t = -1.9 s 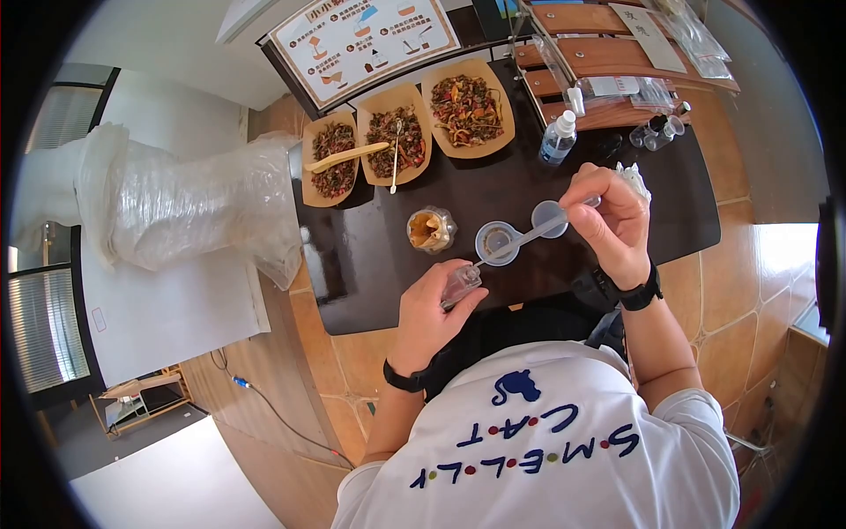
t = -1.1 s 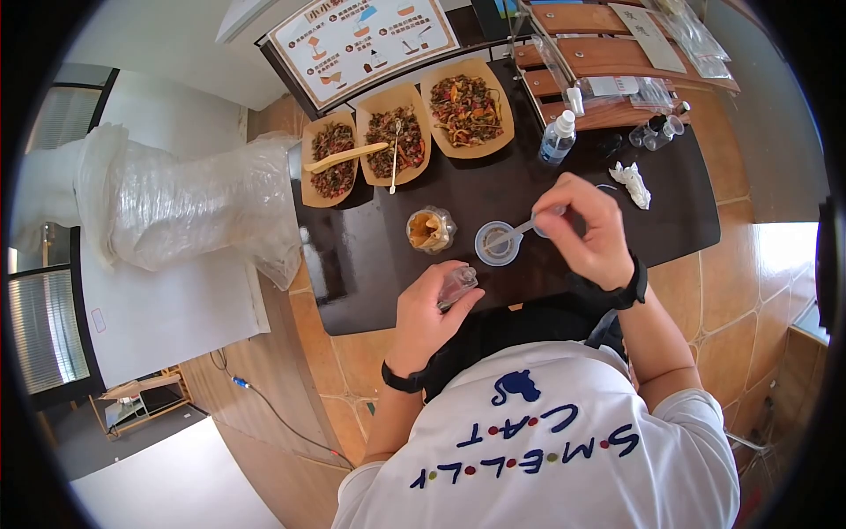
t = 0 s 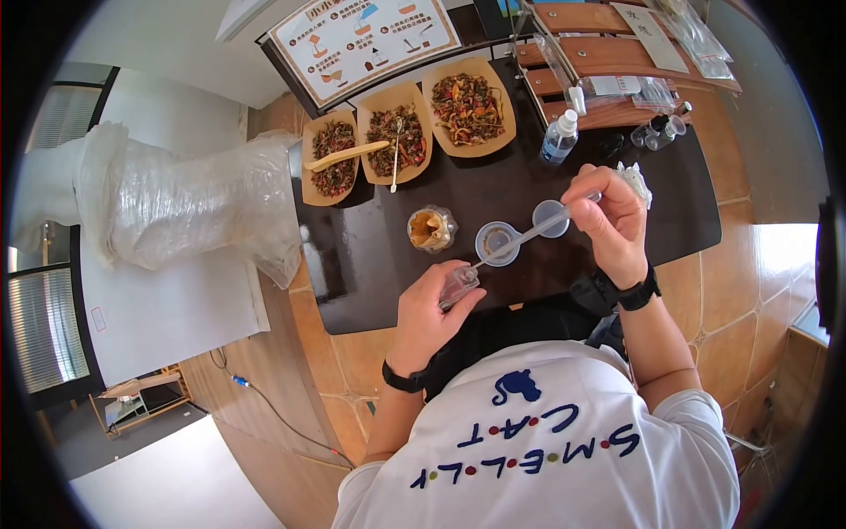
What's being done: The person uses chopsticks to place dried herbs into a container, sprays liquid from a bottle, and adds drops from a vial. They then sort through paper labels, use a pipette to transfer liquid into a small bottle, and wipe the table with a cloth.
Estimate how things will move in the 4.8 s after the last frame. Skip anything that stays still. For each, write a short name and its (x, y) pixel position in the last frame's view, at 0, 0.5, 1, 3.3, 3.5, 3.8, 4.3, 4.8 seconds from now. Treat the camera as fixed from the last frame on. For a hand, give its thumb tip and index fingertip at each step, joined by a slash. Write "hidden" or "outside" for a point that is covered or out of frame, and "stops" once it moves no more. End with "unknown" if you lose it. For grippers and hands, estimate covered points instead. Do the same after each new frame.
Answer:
clear plastic pipette: (535, 231) (520, 249) (529, 232) (531, 228) (530, 235) (515, 252) (526, 225) (516, 222)
right hand: (571, 206)/(568, 202) (534, 233)/(542, 238) (553, 207)/(552, 206) (544, 225)/(548, 218) (547, 229)/(551, 222) (522, 255)/(523, 245) (549, 214)/(552, 207) (529, 219)/(534, 211)

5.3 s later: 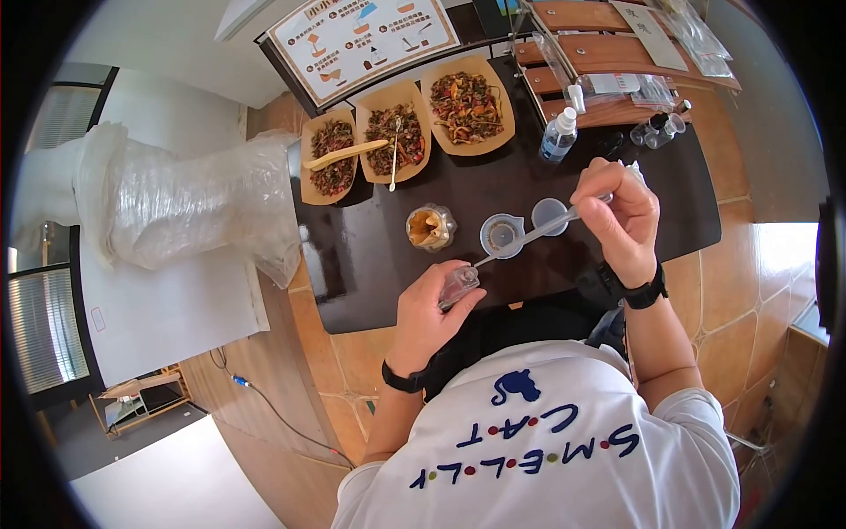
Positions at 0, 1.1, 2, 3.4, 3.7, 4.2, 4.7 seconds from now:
clear plastic pipette: (542, 230) (516, 227) (536, 235) (535, 177) (513, 173) (482, 130) (471, 128)
small clear glass perfume bottle: (459, 284) (457, 284) (458, 284) (453, 295) (450, 298) (441, 302) (441, 302)
left hand: (481, 294)/(462, 267) (479, 293)/(462, 268) (480, 293)/(462, 268) (477, 300)/(459, 277) (473, 304)/(457, 282) (461, 304)/(444, 285) (462, 306)/(445, 287)
right hand: (580, 205)/(579, 201) (528, 222)/(534, 217) (563, 213)/(562, 210) (596, 192)/(593, 178) (562, 202)/(570, 196) (504, 161)/(511, 156) (486, 155)/(496, 136)

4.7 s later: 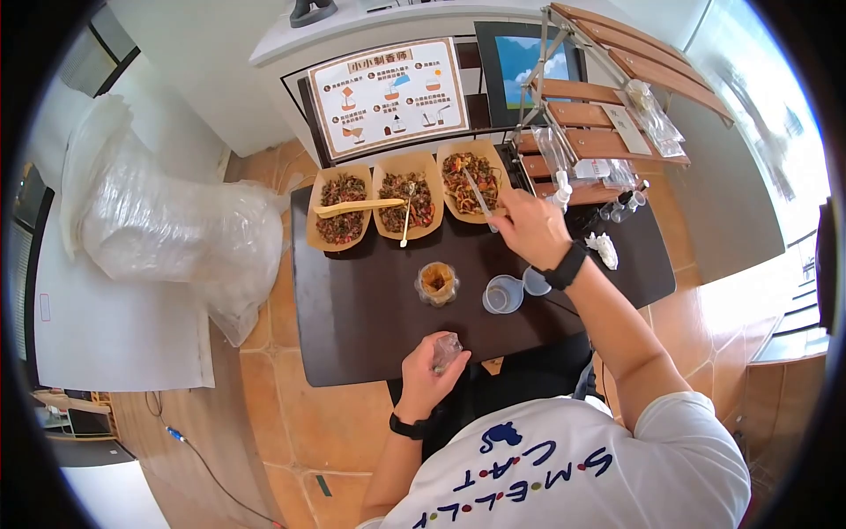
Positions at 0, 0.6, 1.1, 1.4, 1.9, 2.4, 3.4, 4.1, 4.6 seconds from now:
small clear glass perfume bottle: (446, 352) (435, 354) (485, 350) (492, 342) (477, 344) (466, 347) (490, 336) (496, 342) (497, 343)
small round translucent plastic cup: (535, 280) (533, 283) (536, 336) (554, 293) (538, 282) stops
silver spray pump with dip tube: (576, 252) (576, 252) (576, 252) (576, 252) (576, 252) (587, 250) (592, 274) (526, 319) (527, 320)
left hand: (465, 354)/(450, 337) (464, 354)/(449, 338) (519, 357)/(504, 332) (528, 347)/(509, 321) (515, 347)/(496, 321) (505, 348)/(486, 323) (523, 341)/(510, 313) stops
right hand: (496, 221)/(507, 205) (541, 300)/(537, 267) (558, 353)/(542, 310) (568, 316)/(559, 267) (542, 299)/(542, 270) (604, 255)/(609, 241) (612, 271)/(607, 257) (548, 317)/(544, 309) (548, 324)/(547, 308)

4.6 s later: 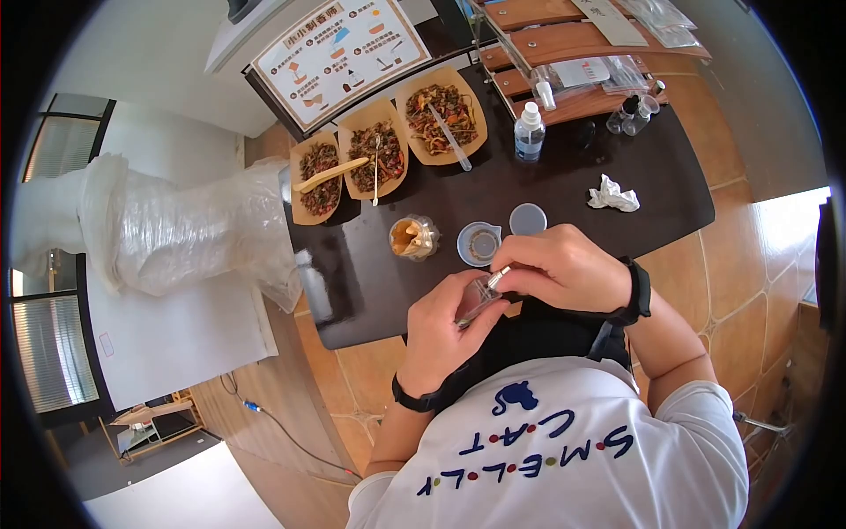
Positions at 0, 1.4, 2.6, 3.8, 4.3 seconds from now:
small clear glass perfume bottle: (475, 302) (490, 299) (563, 138) stops
silver spray pump with dip tube: (497, 278) (524, 284) hidden hidden hidden
crumpled white tissue: (613, 196) (613, 196) (613, 196) (570, 205) (665, 170)
left hand: (500, 304)/(482, 274) (532, 325)/(481, 247) (450, 308)/(437, 289) (402, 307)/(393, 294) (393, 297)/(389, 284)
right hand: (506, 290)/(504, 270) (519, 315)/(504, 281) (571, 144)/(561, 110) (579, 213)/(575, 208) (674, 179)/(674, 175)

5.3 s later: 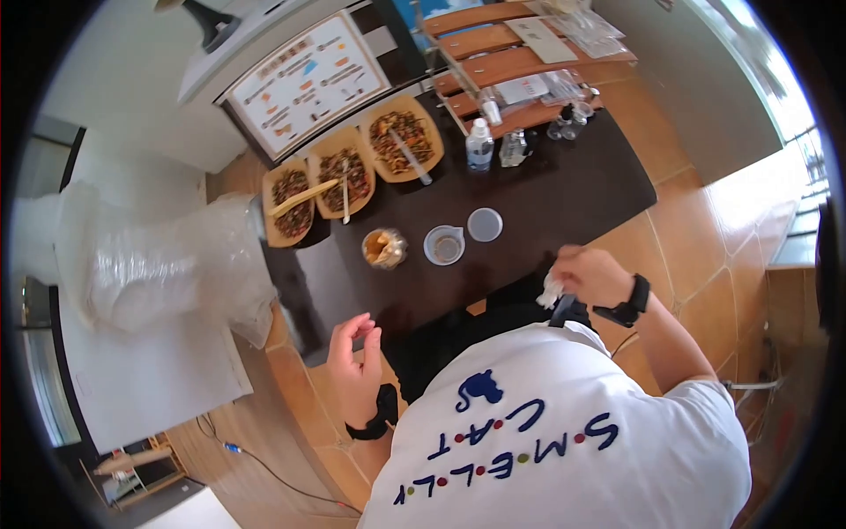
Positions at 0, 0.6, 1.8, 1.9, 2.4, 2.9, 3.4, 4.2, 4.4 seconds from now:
crumpled white tissue: (551, 290) (553, 195) stops
brown-stained filter paper: (382, 246) (382, 246) (382, 247) (385, 248) (393, 246) (384, 242) (441, 238) stops
left hand: (374, 330)/(365, 319) (380, 326)/(344, 302) (388, 259)/(370, 234) (389, 260)/(372, 238) (385, 248)/(378, 239) (369, 248)/(368, 239) (430, 250)/(427, 238) (422, 262)/(359, 224) (415, 264)/(368, 230)
right hand: (568, 282)/(560, 277) (552, 230)/(565, 224) (548, 247)/(570, 244) (547, 246)/(569, 244) (548, 242)/(568, 244) (548, 240)/(567, 244) (547, 240)/(568, 246) (546, 239)/(567, 245) (549, 246)/(567, 245)

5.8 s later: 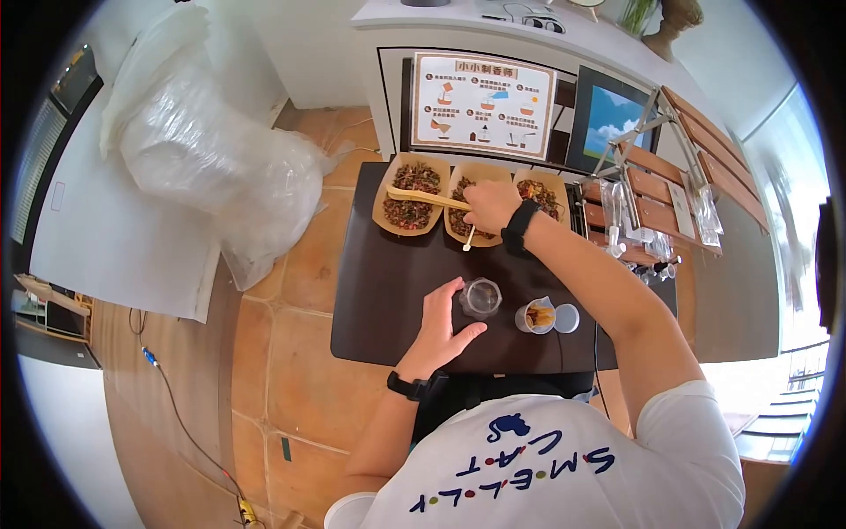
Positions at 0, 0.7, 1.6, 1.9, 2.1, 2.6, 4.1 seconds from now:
small round glass jar: (480, 299) hidden (480, 299) (480, 299) (480, 300) (480, 299) (484, 281)
long thin metal spoon: (471, 234) (471, 234) (472, 232) (473, 217) (503, 177) (518, 179) (515, 193)
right hand: (467, 220)/(476, 206) (454, 205)/(458, 202) (480, 232)/(470, 230) (478, 221)/(476, 219) (500, 188)/(499, 185) (533, 156)/(529, 162) (524, 187)/(518, 190)

